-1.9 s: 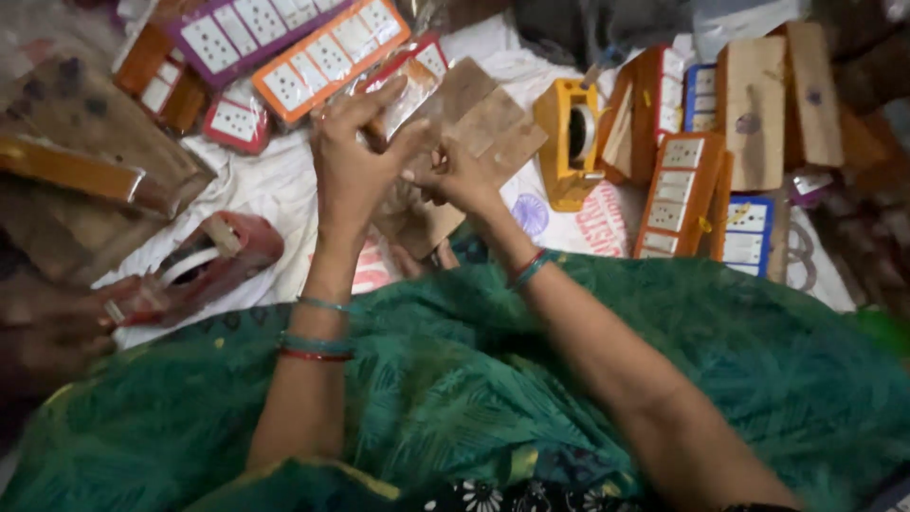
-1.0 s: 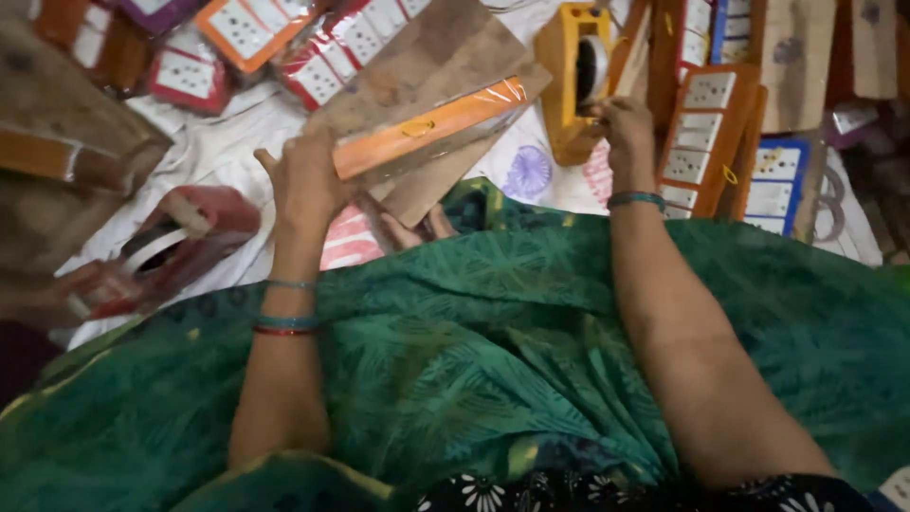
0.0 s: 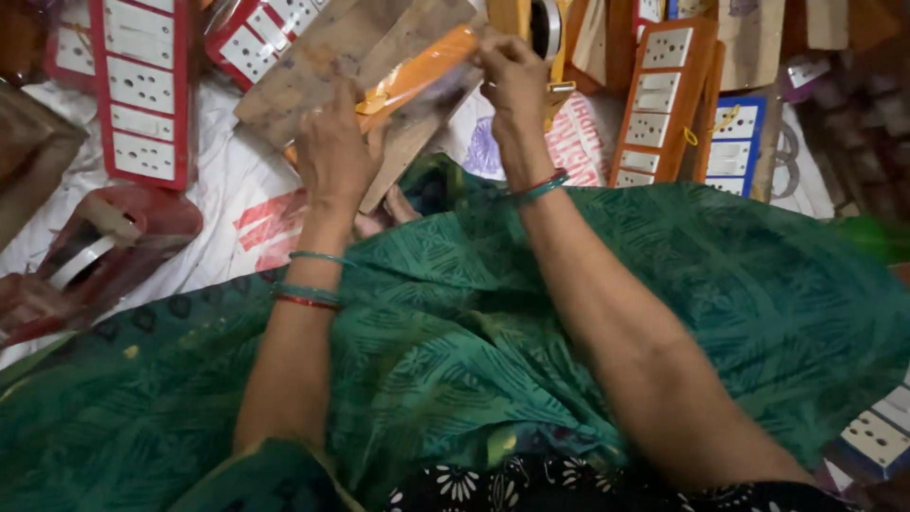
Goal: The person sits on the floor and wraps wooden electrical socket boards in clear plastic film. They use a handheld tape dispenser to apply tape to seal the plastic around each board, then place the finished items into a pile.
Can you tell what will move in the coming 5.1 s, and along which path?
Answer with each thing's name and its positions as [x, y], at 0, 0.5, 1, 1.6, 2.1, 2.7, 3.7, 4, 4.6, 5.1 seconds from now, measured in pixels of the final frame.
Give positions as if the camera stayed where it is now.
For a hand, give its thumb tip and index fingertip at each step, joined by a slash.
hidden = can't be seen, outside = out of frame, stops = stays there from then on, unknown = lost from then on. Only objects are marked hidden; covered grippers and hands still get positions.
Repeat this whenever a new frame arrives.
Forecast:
purple-faced wooden socket board in clear plastic: [387, 97] [387, 90] [387, 66] [366, 82] [379, 70] [391, 60] [396, 64] [389, 77] [391, 62] [399, 59]
left hand: [382, 125]/[354, 89] [384, 116]/[390, 72] [366, 118]/[363, 72] [337, 139]/[332, 92] [350, 125]/[351, 88] [356, 115]/[310, 42] [359, 144]/[347, 91] [324, 163]/[302, 113] [328, 144]/[300, 93] [341, 136]/[294, 60]
right hand: [481, 43]/[483, 45] [403, 80]/[432, 79] [388, 95]/[402, 109] [582, 44]/[586, 37] [541, 51]/[537, 49] [474, 44]/[477, 50] [374, 130]/[382, 87] [585, 9]/[582, 11] [556, 45]/[553, 51] [503, 99]/[508, 101]

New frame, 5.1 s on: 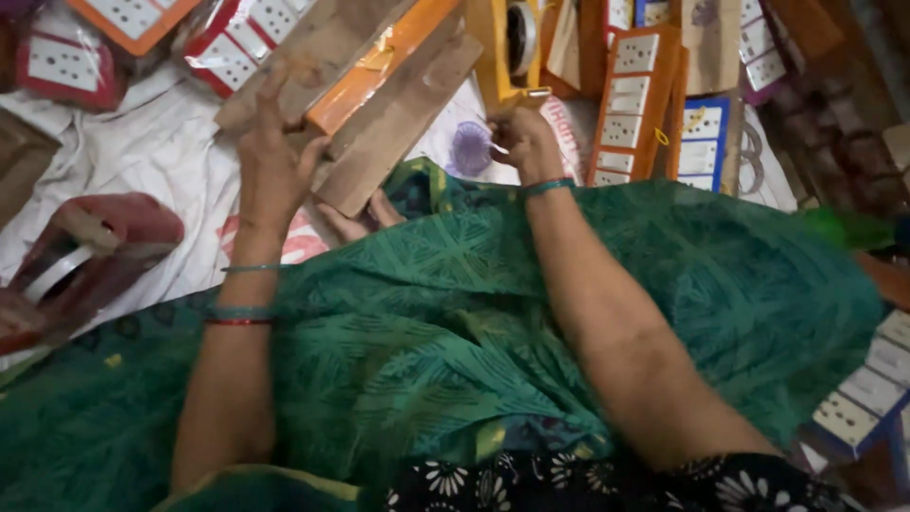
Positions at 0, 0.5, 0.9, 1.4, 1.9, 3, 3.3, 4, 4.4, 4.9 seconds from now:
purple-faced wooden socket board in clear plastic: [381, 67] [390, 54] [382, 46] [412, 99] [265, 46] [295, 83] [291, 76] [307, 69] [308, 69] [317, 69]
left hand: [326, 143]/[278, 69] [334, 140]/[332, 99] [351, 139]/[315, 99] [383, 202]/[385, 135] [201, 5]/[220, 2] [217, 60]/[200, 20] [203, 48]/[192, 14] [213, 38]/outside [213, 27]/[198, 8] [245, 41]/[233, 19]
right hand: [483, 106]/[488, 107] [349, 116]/[366, 100] [341, 112]/[366, 99] [421, 70]/[422, 75] [310, 115]/[314, 33] [336, 130]/[312, 61] [329, 127]/[300, 49] [350, 110]/[333, 30] [349, 111]/[328, 37] [355, 111]/[331, 30]

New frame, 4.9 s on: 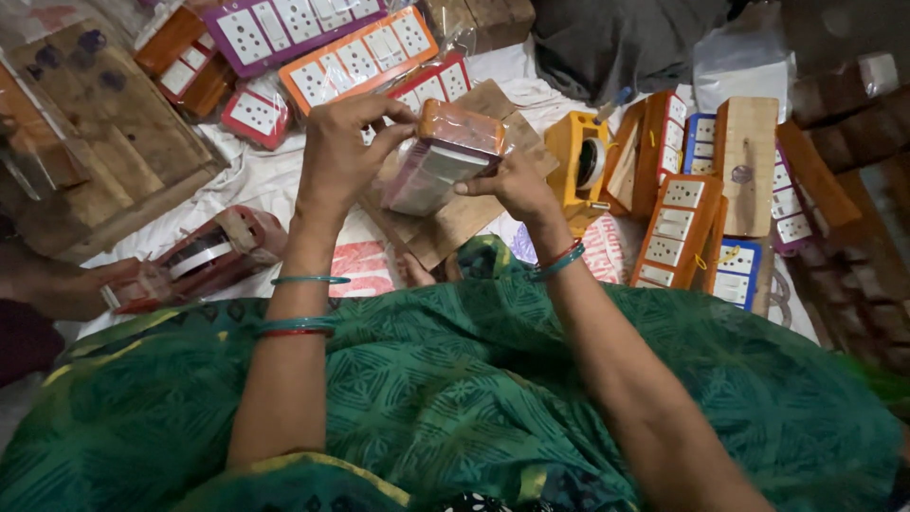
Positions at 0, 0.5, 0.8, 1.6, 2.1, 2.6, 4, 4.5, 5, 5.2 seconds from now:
purple-faced wooden socket board in clear plastic: [444, 156] [427, 156] [430, 160] [426, 163] [419, 159] [443, 153] [437, 171] [443, 171] [454, 170] [463, 171]
left hand: [410, 129]/[407, 115] [431, 77]/[411, 41] [450, 142]/[424, 80] [372, 163]/[435, 115] [408, 135]/[397, 78] [444, 142]/[424, 63] [423, 119]/[424, 130] [418, 121]/[422, 109] [408, 115]/[395, 83] [441, 139]/[430, 102]
right hand: [457, 191]/[455, 133] [433, 177]/[437, 140] [424, 187]/[432, 147] [590, 188]/[585, 185] [579, 213]/[583, 215] [524, 90]/[514, 90] [441, 164]/[441, 123] [438, 177]/[444, 91] [448, 156]/[447, 104] [449, 145]/[451, 98]

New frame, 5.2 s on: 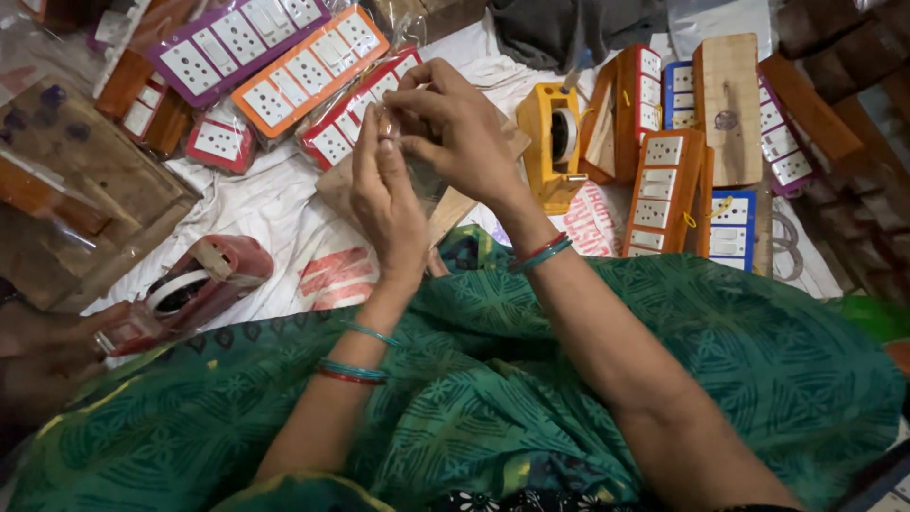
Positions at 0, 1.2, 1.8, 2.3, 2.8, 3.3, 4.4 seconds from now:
purple-faced wooden socket board in clear plastic: [415, 168] [406, 162] [408, 160] [428, 163] [441, 148] [446, 152] [410, 145]
left hand: [384, 141]/[371, 104] [375, 165]/[361, 115] [363, 120]/[366, 92] [398, 128]/[404, 109] [426, 148]/[368, 63] [434, 145]/[423, 82] [397, 120]/[363, 84]
right hand: [397, 144]/[388, 97] [601, 152]/[601, 153] [579, 168]/[577, 169] [528, 120]/[532, 125] [409, 117]/[413, 109] [443, 124]/[469, 105] [420, 125]/[429, 84]

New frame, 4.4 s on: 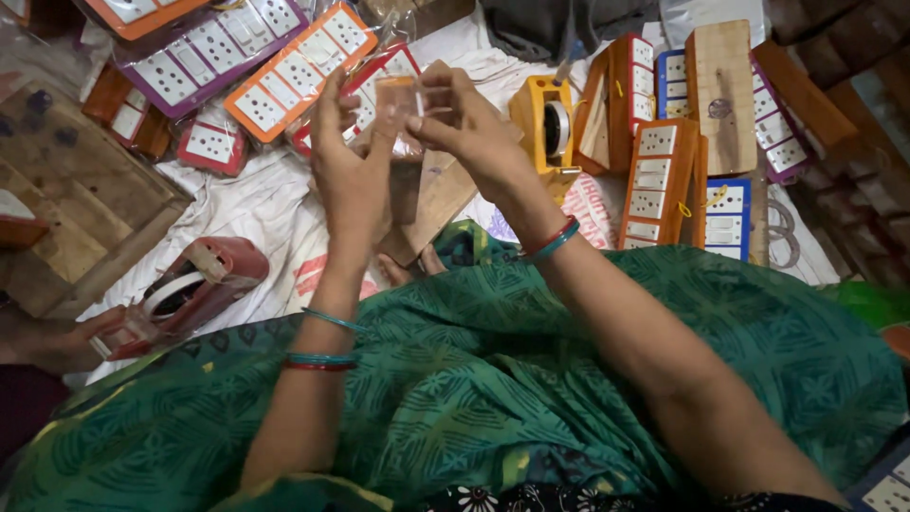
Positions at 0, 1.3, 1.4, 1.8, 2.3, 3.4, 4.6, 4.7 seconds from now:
purple-faced wooden socket board in clear plastic: [402, 142] [381, 145] [379, 156] [382, 164] [377, 157] [429, 146] [386, 143] [403, 137]
left hand: [388, 116]/[352, 81] [366, 120]/[350, 101] [361, 119]/[345, 103] [343, 119]/[331, 119] [326, 137]/[333, 106] [413, 126]/[349, 57] [401, 164]/[337, 101] [397, 190]/[364, 150]
right hand: [412, 121]/[420, 79] [590, 105]/[586, 103] [584, 118]/[579, 114] [562, 145]/[556, 148] [568, 175]/[571, 178] [427, 100]/[420, 88] [466, 118]/[461, 112] [464, 136]/[462, 132]

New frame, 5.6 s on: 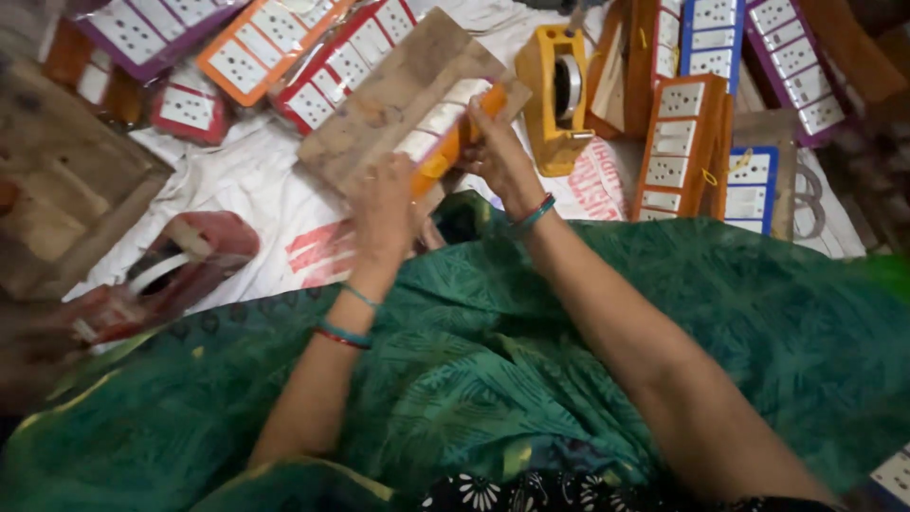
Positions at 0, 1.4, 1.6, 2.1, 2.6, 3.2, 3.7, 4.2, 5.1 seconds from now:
purple-faced wooden socket board in clear plastic: [446, 137] outside outside hidden hidden hidden hidden hidden hidden
red-faced wooden socket board in clear plastic: [346, 65] [346, 65] [346, 65] [346, 65] [346, 65] [346, 65] [336, 56] [247, 30] [423, 200]
left hand: [427, 196]/[403, 159] outside outside outside outside [294, 119]/[274, 120] [317, 79]/[282, 74] outside [414, 139]/[369, 97]
right hand: [473, 96]/[466, 108] [506, 14]/[493, 37] [511, 12]/[491, 33] [496, 38]/[499, 51] [465, 110]/[465, 106] [451, 160]/[445, 162] [461, 152]/[455, 161] [427, 138]/[431, 123] [426, 83]/[408, 90]

